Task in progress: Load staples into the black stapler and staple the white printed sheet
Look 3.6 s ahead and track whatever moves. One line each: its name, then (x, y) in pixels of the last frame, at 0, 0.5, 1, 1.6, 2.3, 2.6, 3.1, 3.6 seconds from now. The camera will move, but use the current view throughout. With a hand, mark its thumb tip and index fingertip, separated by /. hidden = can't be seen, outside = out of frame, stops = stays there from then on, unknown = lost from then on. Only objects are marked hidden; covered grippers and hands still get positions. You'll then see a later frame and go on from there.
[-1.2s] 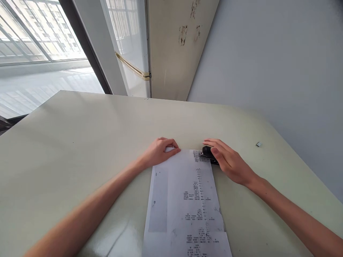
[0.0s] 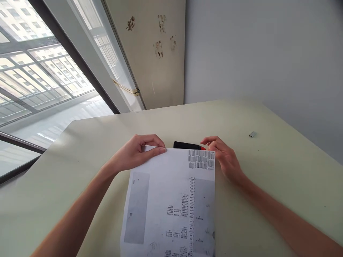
black stapler with orange button: (189, 146) hidden hidden hidden hidden (156, 151) (150, 145) (151, 145)
white printed sheet: (171, 202) outside outside (186, 240) (174, 219) (193, 204) (202, 199) (206, 187)
left hand: (166, 149)/(163, 153) (175, 180)/(170, 181) (160, 156)/(165, 156) (162, 171)/(162, 165) (156, 178)/(148, 178) (152, 152)/(153, 144) (143, 146)/(142, 140) (143, 145)/(142, 140)
right hand: (211, 146)/(211, 159) (221, 201)/(216, 203) (229, 199)/(226, 206) (218, 178)/(212, 177) (205, 170)/(200, 172) (218, 154)/(215, 156) (203, 172)/(203, 170) (192, 180)/(194, 157)

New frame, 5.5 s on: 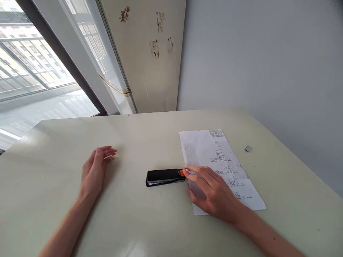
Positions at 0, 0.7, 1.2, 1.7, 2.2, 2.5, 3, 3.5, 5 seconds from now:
black stapler with orange button: (166, 177) (163, 178) (166, 180) (173, 187) (176, 188) (176, 189) (176, 187) (180, 176) (150, 154)
left hand: (101, 147)/(113, 149) (112, 150)/(115, 155) (134, 156)/(138, 160) (133, 156)/(148, 160) (146, 167)/(158, 165) (148, 169)/(158, 167) (148, 169)/(157, 168) (138, 165)/(136, 167) (128, 163)/(136, 164)
right hand: (191, 187)/(183, 176) (187, 187)/(179, 171) (179, 192)/(175, 181) (185, 182)/(186, 187) (188, 178)/(187, 190) (188, 177)/(184, 191) (188, 176)/(187, 190) (194, 172)/(191, 178) (157, 158)/(156, 153)

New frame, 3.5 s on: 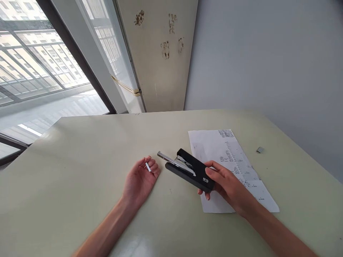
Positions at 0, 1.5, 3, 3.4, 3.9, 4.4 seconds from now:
black stapler with orange button: (190, 171) (160, 150) (138, 134) stops
short gray staple strip: (148, 167) (151, 168) hidden hidden (244, 142) (244, 142)
left hand: (149, 159)/(148, 160) (139, 157)/(147, 158) (144, 156)/(154, 152) (143, 156)/(153, 152) (145, 157)/(152, 157) (146, 157)/(152, 158)
right hand: (204, 168)/(201, 174) (167, 153)/(166, 149) (235, 140)/(235, 135) (244, 143)/(244, 139) (215, 164)/(212, 166) (214, 164)/(212, 167)

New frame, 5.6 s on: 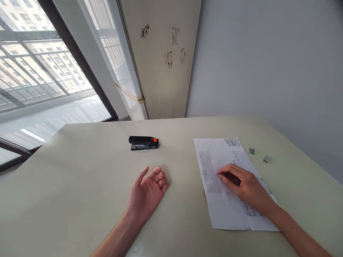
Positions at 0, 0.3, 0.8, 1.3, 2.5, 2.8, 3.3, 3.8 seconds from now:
white printed sheet: (230, 179) (230, 179) (230, 179) (230, 179) (230, 179) (218, 185) (205, 204) (165, 201)
left hand: (152, 167)/(158, 170) (152, 168)/(158, 170) (153, 168)/(159, 170) (153, 168)/(159, 171) (153, 168)/(159, 170) (156, 168)/(162, 172) (178, 191)/(176, 176) (148, 179)/(145, 161)
right hand: (221, 176)/(219, 179) (221, 176)/(219, 179) (221, 177)/(218, 180) (246, 163)/(243, 159) (234, 167)/(237, 155) (226, 172)/(230, 155) (221, 185)/(211, 165) (225, 176)/(218, 169)

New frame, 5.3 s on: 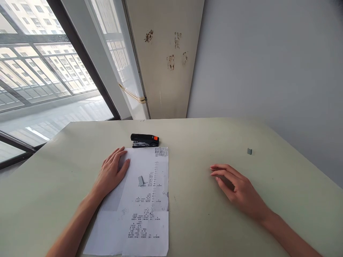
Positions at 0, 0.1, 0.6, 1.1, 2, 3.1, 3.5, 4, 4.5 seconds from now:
black stapler with orange button: (145, 141) (145, 141) (145, 141) (145, 141) (147, 138) (210, 181) (207, 181) stops
right hand: (218, 178)/(211, 180) (218, 178)/(211, 180) (218, 179)/(211, 181) (219, 178)/(212, 180) (220, 178)/(214, 181) (226, 169)/(215, 170) (224, 171)/(211, 170) (212, 185)/(208, 175) (212, 186)/(208, 177)

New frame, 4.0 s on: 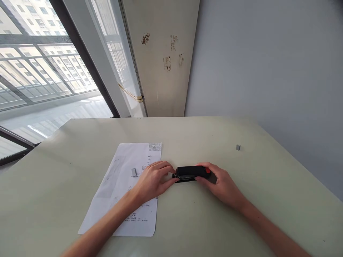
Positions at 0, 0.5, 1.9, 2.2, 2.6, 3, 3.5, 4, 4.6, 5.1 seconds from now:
black stapler with orange button: (192, 173) (192, 174) (192, 173) (193, 174) (193, 173) (193, 174) (196, 182) (199, 183) stops
gray staple strip: (134, 172) (134, 172) (169, 175) (169, 175) (171, 175) hidden hidden hidden hidden hidden
left hand: (178, 178)/(175, 177) (145, 175)/(151, 165) (165, 178)/(169, 176) (166, 177)/(169, 175) (168, 177)/(170, 176) (160, 181)/(164, 178) (176, 194)/(177, 181) (188, 190)/(186, 175) (191, 192)/(187, 178) (151, 150)/(149, 147)
right hand: (197, 176)/(195, 168) (197, 177)/(195, 170) (197, 177)/(195, 170) (197, 177)/(195, 171) (197, 177)/(195, 170) (197, 177)/(195, 171) (199, 183)/(196, 176) (199, 186)/(196, 178) (201, 187)/(199, 179) (198, 187)/(196, 180)

